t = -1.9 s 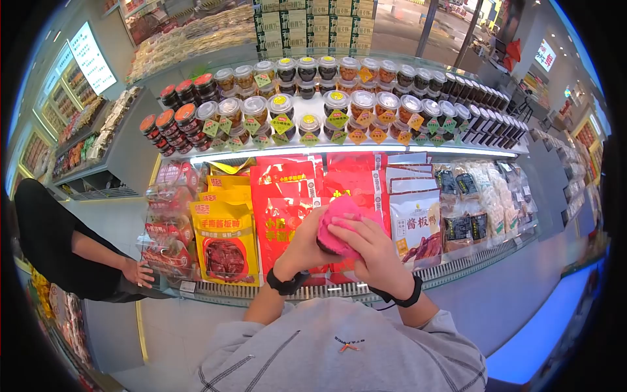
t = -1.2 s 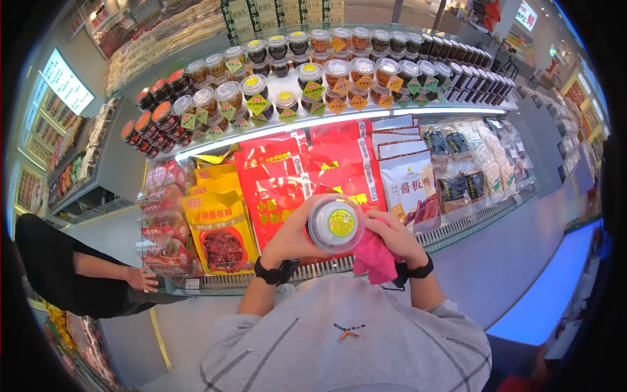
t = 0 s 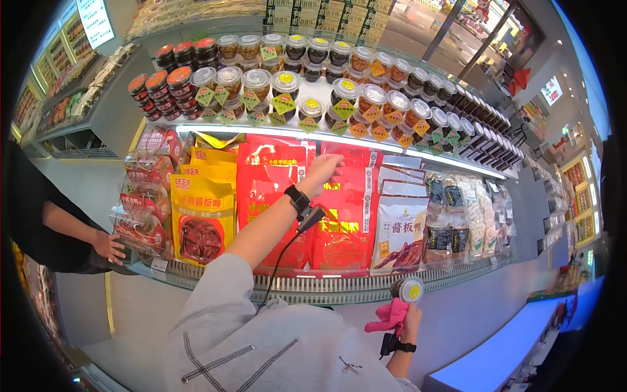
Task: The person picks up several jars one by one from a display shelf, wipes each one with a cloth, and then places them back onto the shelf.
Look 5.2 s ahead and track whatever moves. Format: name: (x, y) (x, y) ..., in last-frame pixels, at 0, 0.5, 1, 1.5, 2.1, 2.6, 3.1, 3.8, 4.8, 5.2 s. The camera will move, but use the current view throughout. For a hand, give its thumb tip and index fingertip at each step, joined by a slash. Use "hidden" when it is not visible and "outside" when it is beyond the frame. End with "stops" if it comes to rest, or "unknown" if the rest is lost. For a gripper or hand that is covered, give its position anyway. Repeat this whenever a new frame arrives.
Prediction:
pink cleaning cloth: (389, 316) (381, 327) (371, 312) (354, 294) outside outside outside outside (312, 342) (346, 308)
dark jar with clear lid and yellow sticker: (311, 112) (311, 110) (314, 122) (352, 247) outside outside outside (236, 388) (293, 312) (328, 291)
left hand: (341, 156)/(340, 158) (305, 109)/(309, 118) (307, 123)/(307, 130) (327, 252)/(322, 254) outside outside outside outside/(242, 375) (280, 315)/(295, 290) (325, 305)/(332, 267)
right hand: (411, 301)/(405, 304) (392, 305)/(385, 312) (376, 288)/(370, 297) (400, 239)/(355, 232) outside/(383, 378) outside outside outside (305, 344)/(315, 339) (355, 301)/(359, 296)

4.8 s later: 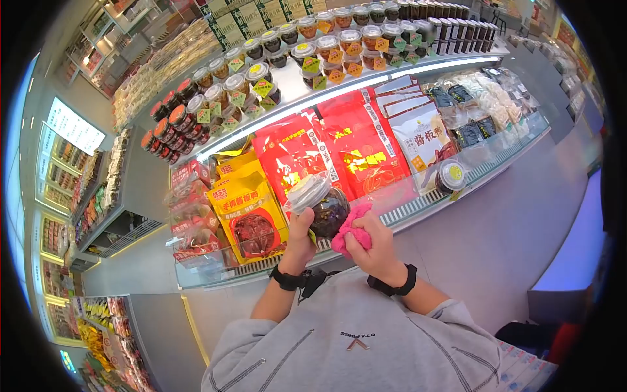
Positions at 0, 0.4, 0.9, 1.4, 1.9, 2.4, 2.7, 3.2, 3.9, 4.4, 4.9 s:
pink cleaning cloth: (353, 229) (368, 180) (344, 142) (360, 159) (347, 182) (350, 187) (366, 144) (369, 151) (363, 221) (362, 226) (380, 221)
dark jar with clear lid and yellow sticker: (321, 205) (337, 170) (334, 173) (321, 166) (316, 161) (309, 148) (327, 155) (330, 159) (346, 172) (355, 181) (368, 186)
left hand: (308, 208)/(319, 191) (341, 178)/(337, 151) (347, 179)/(337, 143) (338, 181)/(317, 142) (320, 168)/(305, 147) (312, 158)/(291, 141) (324, 159)/(321, 144) (334, 162)/(331, 150) (345, 170)/(341, 159) (345, 175)/(349, 162) (369, 196)/(359, 161)
right hand: (347, 235)/(354, 225) (371, 168)/(373, 164) (338, 146)/(342, 137) (364, 142)/(360, 142) (349, 152)/(340, 150) (353, 157)/(344, 157) (355, 154)/(361, 141) (361, 157)/(365, 147) (373, 198)/(362, 204) (379, 193)/(372, 186) (383, 198)/(376, 209)

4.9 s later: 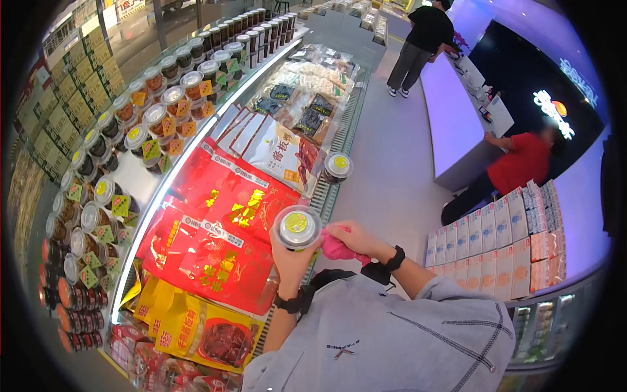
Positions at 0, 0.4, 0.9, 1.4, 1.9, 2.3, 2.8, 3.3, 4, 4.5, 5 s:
pink cleaning cloth: (340, 246) (347, 249) (348, 220) (350, 79) (315, 48) (302, 47) (328, 256) (339, 219) (274, 258) (230, 249) (161, 197)
dark jar with clear lid and yellow sticker: (297, 229) (318, 228) (328, 195) (328, 195) (328, 195) (328, 195) (328, 195) (325, 195) (241, 267) (195, 244) (141, 183)
left hand: (320, 238)/(283, 217) (333, 245)/(304, 217) (223, 259)/(216, 258) (244, 293)/(241, 291) (244, 323)/(240, 322) (206, 325)/(203, 321) (111, 232)/(116, 228) (252, 252)/(256, 251) (263, 287)/(223, 255) (222, 265)/(185, 260) (233, 311)/(224, 314)
right hand: (328, 229)/(327, 241) (333, 226)/(333, 235) (344, 199)/(344, 206) (347, 43)/(346, 31) (308, 12)/(311, 1) (285, 14)/(288, 3) (315, 232)/(317, 223) (338, 200)/(335, 210) (250, 249)/(254, 251) (205, 232)/(211, 242) (147, 180)/(151, 189)

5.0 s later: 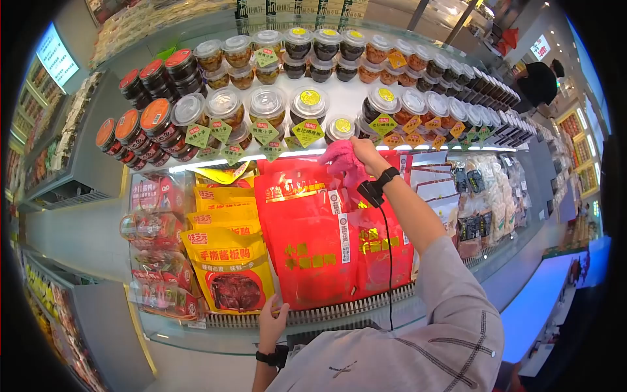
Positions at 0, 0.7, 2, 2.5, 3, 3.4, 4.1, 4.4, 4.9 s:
pink cleaning cloth: (344, 165) (342, 158) (435, 316) (375, 355) (367, 343) (366, 298) (346, 142) (346, 136) (362, 181)
dark jar with clear lid and yellow sticker: hidden hidden (451, 297) (359, 334) (347, 329) (350, 265) (350, 109) (348, 103) (348, 111)
left hand: (288, 307)/(276, 296) (298, 315)/(289, 309) (306, 324)/(295, 311) (360, 359)/(358, 312) (332, 347)/(346, 300) (313, 313)/(300, 285) (298, 330)/(277, 313) stops
right hand: (350, 139)/(343, 148) (346, 133)/(340, 143) (449, 305)/(440, 304) (376, 338)/(365, 344) (363, 329)/(365, 336) (370, 270)/(363, 275) (358, 117)/(350, 121) (354, 111)/(346, 116) (370, 151)/(360, 159)

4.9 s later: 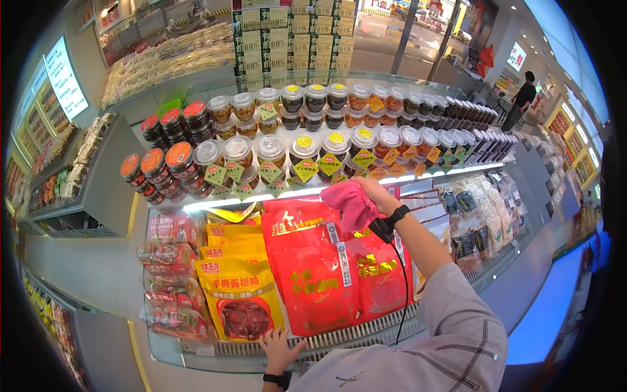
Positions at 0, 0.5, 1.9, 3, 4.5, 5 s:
pink cleaning cloth: (350, 203) (392, 314) (381, 348) (388, 317) stops
left hand: (306, 344)/(288, 330) (324, 337)/(309, 318) (365, 344)/(364, 341) (271, 155)/(271, 164) (302, 151)/(311, 155) (301, 152)/(310, 157)
right hand: (353, 178)/(346, 186) (392, 301)/(383, 297) (403, 345)/(395, 337) (385, 324)/(394, 312) stops

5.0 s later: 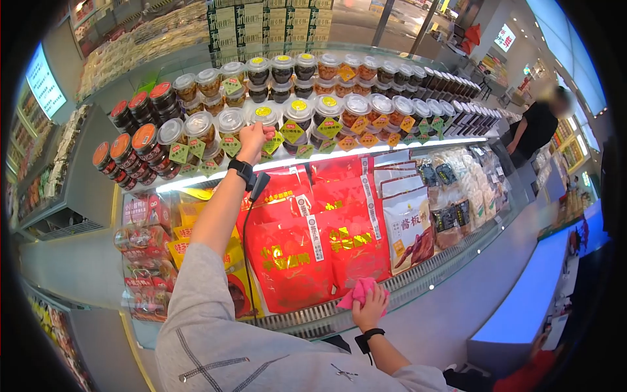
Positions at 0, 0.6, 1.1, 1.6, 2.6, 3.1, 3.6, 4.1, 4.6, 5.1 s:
pink cleaning cloth: (360, 293) (366, 295) (343, 333) (349, 332) (349, 339) (346, 344) (344, 347) (345, 342) (344, 336) (337, 339)
dark jar with clear lid and yellow sticker: (264, 121) (307, 254) (331, 342) (327, 346) (334, 342) (333, 341) (333, 341) (333, 342) (329, 340) (312, 341)
left hand: (261, 123)/(271, 128) (292, 258)/(295, 269) (320, 342)/(317, 345) (315, 339)/(310, 322) (332, 352)/(341, 320) (332, 353)/(339, 323) (332, 352)/(338, 322) (334, 354)/(337, 323) (331, 351)/(331, 321) (323, 352)/(307, 320)
right hand: (357, 302)/(367, 290) (363, 301)/(371, 291) (340, 342)/(351, 328) (346, 337)/(351, 323) (348, 340)/(350, 328) (346, 348)/(348, 337) (346, 348)/(346, 339) (344, 344)/(345, 337) (340, 342)/(344, 331) (343, 338)/(336, 328)

